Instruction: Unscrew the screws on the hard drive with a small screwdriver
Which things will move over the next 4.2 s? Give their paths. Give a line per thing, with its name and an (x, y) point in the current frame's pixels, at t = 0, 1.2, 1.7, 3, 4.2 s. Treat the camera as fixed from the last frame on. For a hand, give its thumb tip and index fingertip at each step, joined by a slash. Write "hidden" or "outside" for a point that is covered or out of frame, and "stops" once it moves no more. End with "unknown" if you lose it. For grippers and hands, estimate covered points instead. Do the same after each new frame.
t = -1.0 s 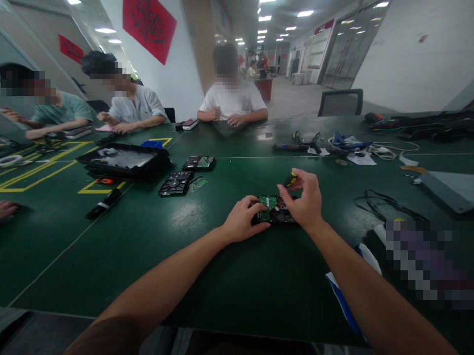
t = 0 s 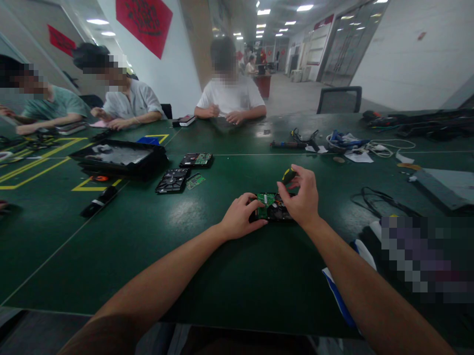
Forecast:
small black and yellow screwdriver: (288, 177) (288, 176) (289, 175) (317, 178) hidden
black hard drive: (273, 206) (273, 206) (273, 206) (273, 206) (261, 191)
green circuit board with white label: (264, 203) (264, 203) (264, 203) (264, 203) (256, 182)
left hand: (265, 223)/(265, 206) (265, 223)/(265, 206) (265, 222)/(265, 206) (264, 223)/(265, 206) (240, 190)/(254, 192)
right hand: (283, 184)/(292, 164) (282, 184)/(291, 164) (284, 184)/(290, 162) (310, 177)/(313, 167) (261, 204)/(275, 179)

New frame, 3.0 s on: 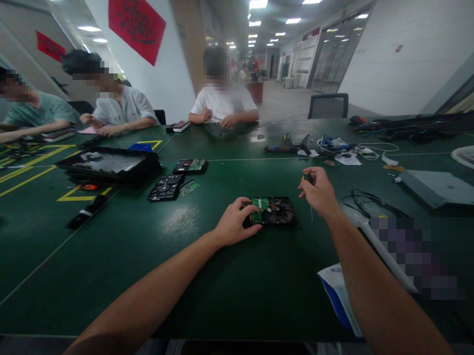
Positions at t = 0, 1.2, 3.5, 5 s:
small black and yellow screwdriver: (308, 181) hidden (290, 211) (295, 205)
black hard drive: (271, 211) (255, 196) hidden (268, 226)
green circuit board with white label: (259, 208) (250, 187) (121, 221) (121, 221)
left hand: (259, 227)/(260, 211) (234, 195)/(248, 197) unknown
right hand: (302, 181)/(304, 170) (255, 209)/(269, 183) (275, 202)/(269, 200) (279, 196)/(283, 201)

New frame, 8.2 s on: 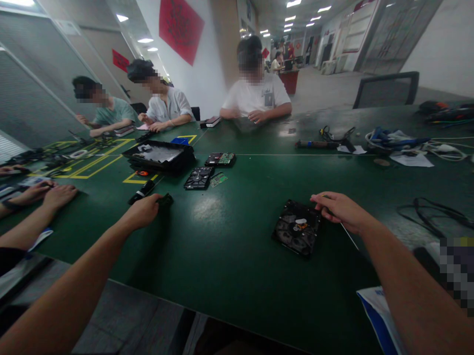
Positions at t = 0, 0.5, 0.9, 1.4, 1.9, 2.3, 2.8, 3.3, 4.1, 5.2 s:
small black and yellow screwdriver: (331, 212) (330, 212) (331, 211) (330, 211) (328, 206) (329, 202) (340, 203) (339, 201) (316, 207) (308, 208)
black hard drive: (297, 228) (297, 228) (297, 228) (297, 228) (297, 228) (297, 228) (299, 234) (286, 220) (283, 216) (282, 216)
green circuit board with white label: (164, 202) hidden hidden hidden (266, 177) (300, 193) (318, 201) (316, 199) (306, 212) (297, 217)
left hand: (157, 203)/(160, 197) (149, 215)/(147, 219) (178, 204)/(182, 198) (227, 200)/(232, 193) (265, 178)/(267, 171) (305, 198)/(302, 184) (314, 267)/(286, 206) (281, 240)/(273, 196) (298, 248)/(305, 220) (302, 262)/(303, 228)
right hand: (310, 197)/(314, 202) (310, 197)/(314, 201) (310, 197)/(314, 202) (309, 198)/(313, 201) (310, 203)/(317, 206) (310, 199)/(311, 199) (323, 198)/(329, 199) (322, 199)/(323, 197) (304, 216)/(301, 196) (292, 211)/(296, 202)

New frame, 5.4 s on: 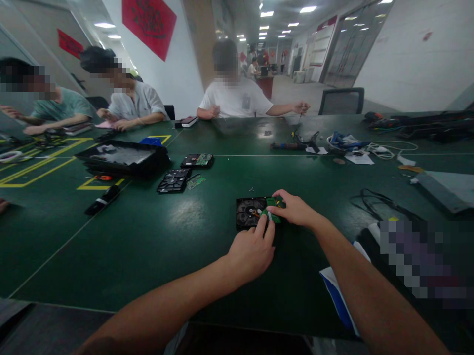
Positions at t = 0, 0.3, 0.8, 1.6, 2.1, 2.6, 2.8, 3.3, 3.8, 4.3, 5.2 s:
left hand: (273, 247)/(275, 220) (272, 234)/(273, 222) (248, 191)/(252, 185) (252, 188)/(253, 189) (249, 182)/(249, 184) (248, 186)/(250, 183) (248, 186)/(249, 183) (250, 187)/(251, 187) (244, 181)/(244, 179) (246, 185)/(249, 187) (245, 186)/(244, 183)

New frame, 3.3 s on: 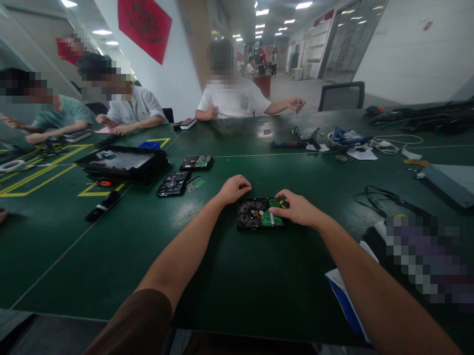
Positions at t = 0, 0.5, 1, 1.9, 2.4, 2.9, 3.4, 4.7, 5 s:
small black and yellow screwdriver: (284, 203) (284, 203) (285, 204) (284, 203) (284, 203) (297, 186) (291, 191) (299, 197) (298, 197)
left hand: (251, 188)/(251, 188) (245, 182)/(244, 180) (247, 186)/(250, 188) (246, 187)/(244, 184) (242, 177)/(240, 178) (283, 178)/(279, 179) (280, 186)/(280, 189) (270, 233)/(273, 219) (268, 231)/(270, 203)
right hand: (271, 209)/(275, 198) (271, 208)/(276, 198) (271, 209)/(276, 199) (271, 208)/(276, 198) (271, 208)/(275, 199) (276, 186)/(279, 183) (282, 192)/(283, 195) (286, 197)/(286, 198) (281, 199)/(284, 198)

